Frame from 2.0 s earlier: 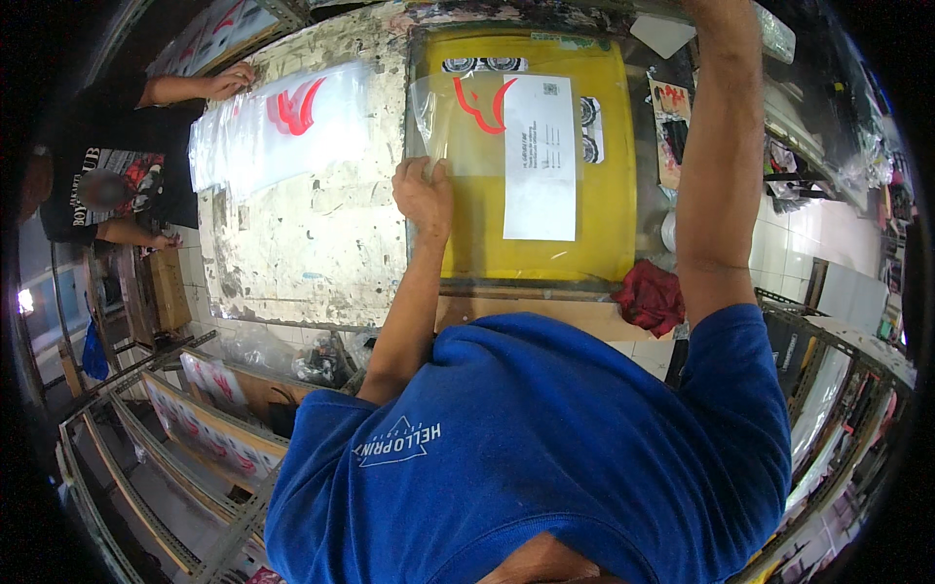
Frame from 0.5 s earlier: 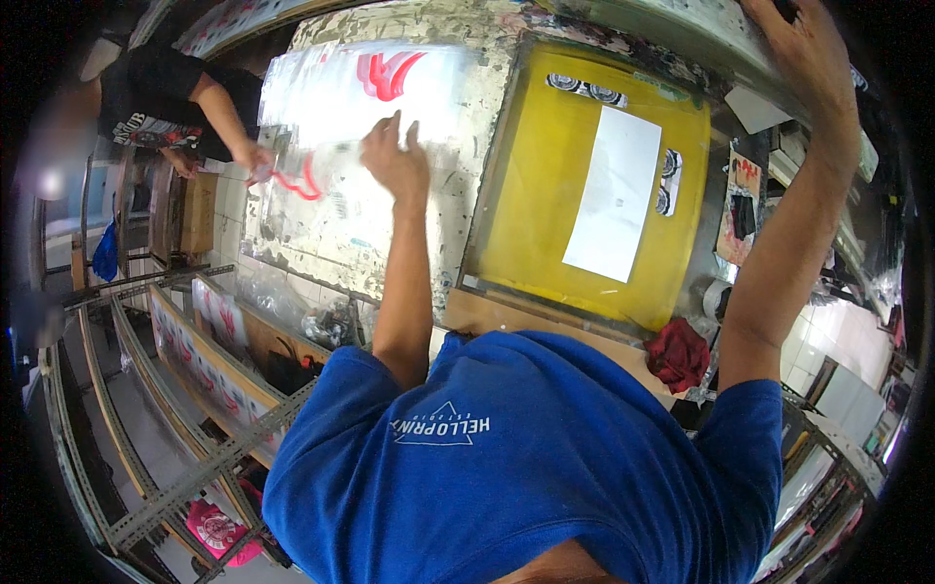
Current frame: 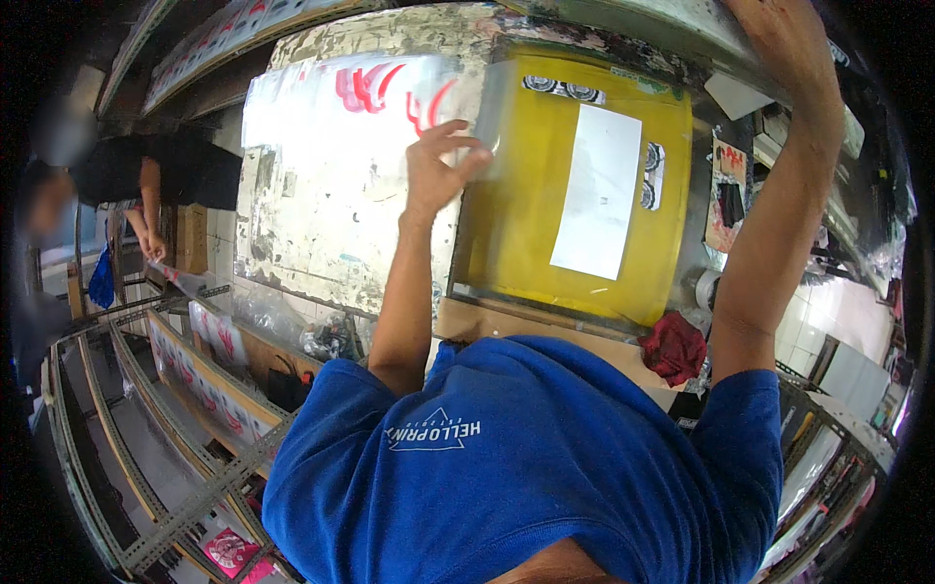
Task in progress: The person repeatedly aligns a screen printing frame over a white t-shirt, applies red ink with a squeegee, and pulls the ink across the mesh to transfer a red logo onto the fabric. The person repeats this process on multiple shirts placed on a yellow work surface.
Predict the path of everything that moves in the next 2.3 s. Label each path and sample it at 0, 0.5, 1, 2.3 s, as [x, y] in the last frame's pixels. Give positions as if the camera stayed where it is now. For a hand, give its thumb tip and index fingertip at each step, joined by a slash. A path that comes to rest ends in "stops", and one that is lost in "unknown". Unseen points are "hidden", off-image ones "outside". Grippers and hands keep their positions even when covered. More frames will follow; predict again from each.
screen printing frame: [650, 20] [660, 29] [660, 30] [597, 144]
clear plastic bag with red logo: [450, 117] [553, 145] [555, 147] [489, 144]
left hand: [478, 151]/[471, 135] [591, 191]/[590, 154] [599, 188]/[596, 150] [512, 249]/[485, 215]
right hand: outside outside outside [601, 189]/[595, 147]

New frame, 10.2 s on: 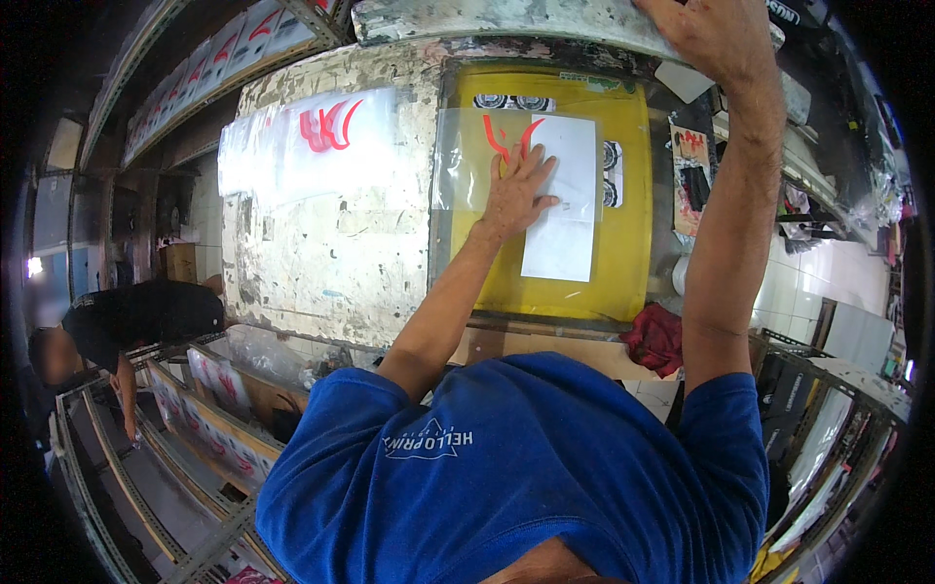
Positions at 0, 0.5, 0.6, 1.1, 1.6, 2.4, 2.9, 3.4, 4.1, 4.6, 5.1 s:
screen printing frame: [552, 18] [563, 24] [564, 26] [560, 126] [558, 150] [554, 151] [560, 143] [575, 51] [567, 32] [567, 8] [571, 17]
ink-stained squeegee: hidden hidden hidden [578, 154] [568, 194] [579, 60] [563, 208] hidden hidden hidden hidden
clear plastic bag with red logo: [519, 161] [520, 161] [520, 161] [489, 160] [453, 161] [453, 161] [486, 161] [520, 163] [346, 210] [264, 288] [264, 288]
clear plastic bag with red logo: hidden hidden hidden hidden hidden hidden hidden hidden hidden [339, 144] [490, 177]
left hand: [556, 201]/[552, 161] [561, 199]/[556, 160] [562, 198]/[557, 158] [494, 204]/[448, 166] [493, 264]/[461, 235] [495, 268]/[457, 235] [479, 231]/[435, 202] [455, 194]/[440, 194] [311, 256]/[311, 261] [395, 159]/[389, 153] [527, 213]/[519, 179]
right hand: outside outside outside [604, 164]/[593, 123] [568, 212]/[552, 170] [577, 67]/[557, 48] [580, 219]/[568, 185] outside outside outside outside

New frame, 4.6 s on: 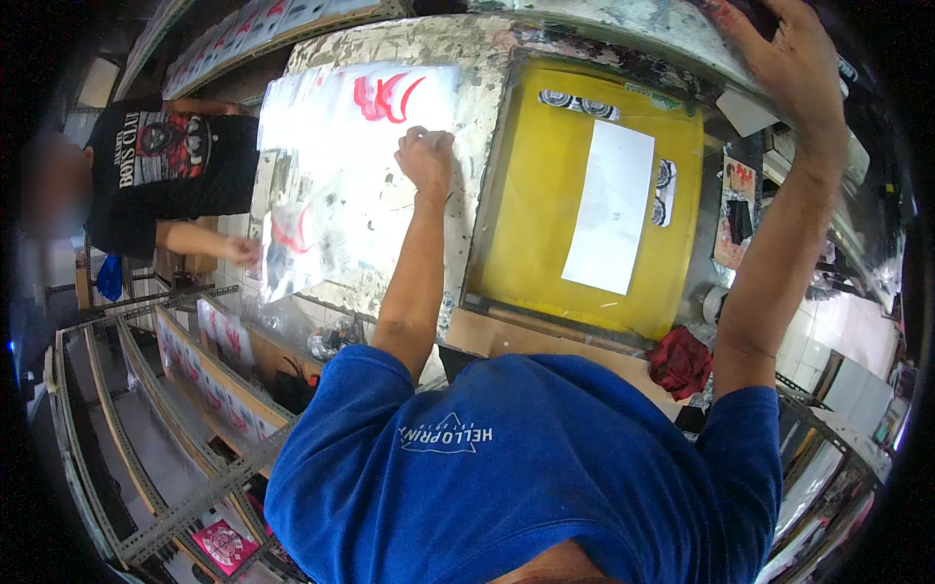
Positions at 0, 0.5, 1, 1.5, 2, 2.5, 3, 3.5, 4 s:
screen printing frame: [672, 32] [672, 41] [660, 39] [661, 47] [631, 139] [615, 167] [616, 165] [620, 163] [645, 100]
ink-stained squeegee: hidden hidden hidden hidden [637, 160] [617, 214] [642, 70] [641, 125] hidden
clear plastic bag with red logo: [394, 114] [544, 174] [571, 163] [574, 164] [545, 157] [508, 150] stops
left hand: [452, 138]/[446, 132] [576, 217]/[574, 182] [602, 208]/[601, 171] [607, 207]/[605, 169] [561, 206]/[493, 143] [535, 261]/[507, 222] [534, 268]/[506, 225] [526, 258]/[498, 222] [511, 132]/[475, 101]
right hand: [708, 5]/outside outside outside [701, 1]/outside [657, 173]/[655, 131] [610, 229]/[602, 184] [637, 74]/[626, 46] [653, 128]/[653, 91] [714, 82]/[712, 37]

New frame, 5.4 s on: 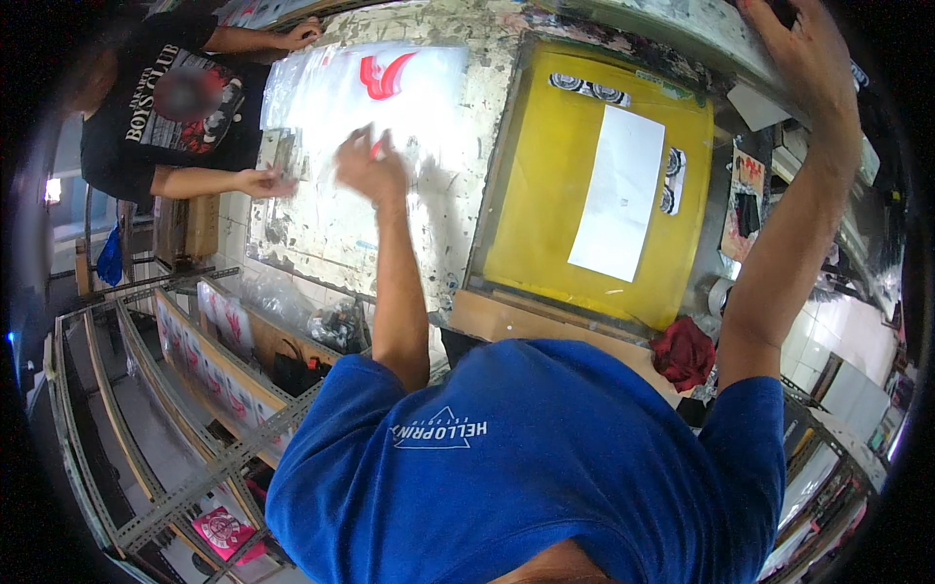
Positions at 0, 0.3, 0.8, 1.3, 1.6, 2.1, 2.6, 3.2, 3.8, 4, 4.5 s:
screen printing frame: [687, 29] [687, 14] [690, 22] [684, 24] [685, 21] [678, 30] [657, 50] [628, 153] [618, 149] [620, 148] [632, 141]
ink-stained squeegee: hidden hidden hidden hidden hidden hidden hidden [627, 216] [645, 72] [647, 50] [643, 161]
clear plastic bag with red logo: [358, 175] [349, 195] [349, 195] [349, 195] hidden hidden hidden hidden hidden hidden hidden
clear plastic bag with red logo: hidden [390, 96] [393, 95] [522, 141] [576, 149] [578, 149] [514, 133] [514, 133] [514, 133] [514, 133] hidden
left hand: [390, 132]/[368, 124] [439, 111]/[430, 109] [431, 116]/[423, 116] [567, 175]/[557, 146] [615, 203]/[621, 166] [626, 198]/[629, 156] [632, 164]/[605, 101] [533, 241]/[511, 203] [534, 249]/[508, 210] [534, 248]/[507, 209] [517, 218]/[502, 195]
right hand: [747, 7]/outside [743, 1]/outside [741, 1]/outside outside outside outside [744, 73]/[729, 35] [616, 229]/[611, 184] [639, 76]/[629, 43] [641, 48]/[631, 22] [663, 171]/[660, 118]

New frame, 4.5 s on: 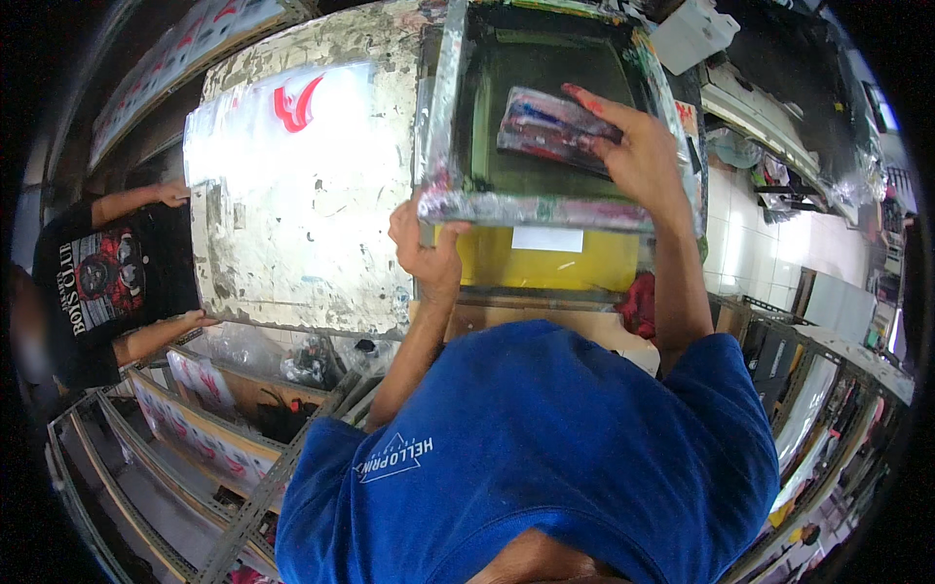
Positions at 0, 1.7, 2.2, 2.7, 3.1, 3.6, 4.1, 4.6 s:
screen printing frame: [552, 114] hidden hidden outside outside outside [565, 38] [546, 122]
ink-stained squeegee: [567, 131] hidden hidden hidden hidden hidden [605, 6] [555, 190]
clear plastic bag with red logo: hidden [320, 190] [226, 311] [226, 311] hidden hidden hidden hidden
clear plastic bag with red logo: hidden hidden [308, 122] [464, 148] [503, 133] [504, 131] [513, 133] [513, 133]
left hand: [451, 218]/[431, 198] [263, 246]/[256, 258] [350, 140]/[343, 138] [489, 175]/[473, 145] [539, 166]/[530, 129] [543, 162]/[532, 125] [503, 121]/[419, 73] [479, 238]/[441, 203]

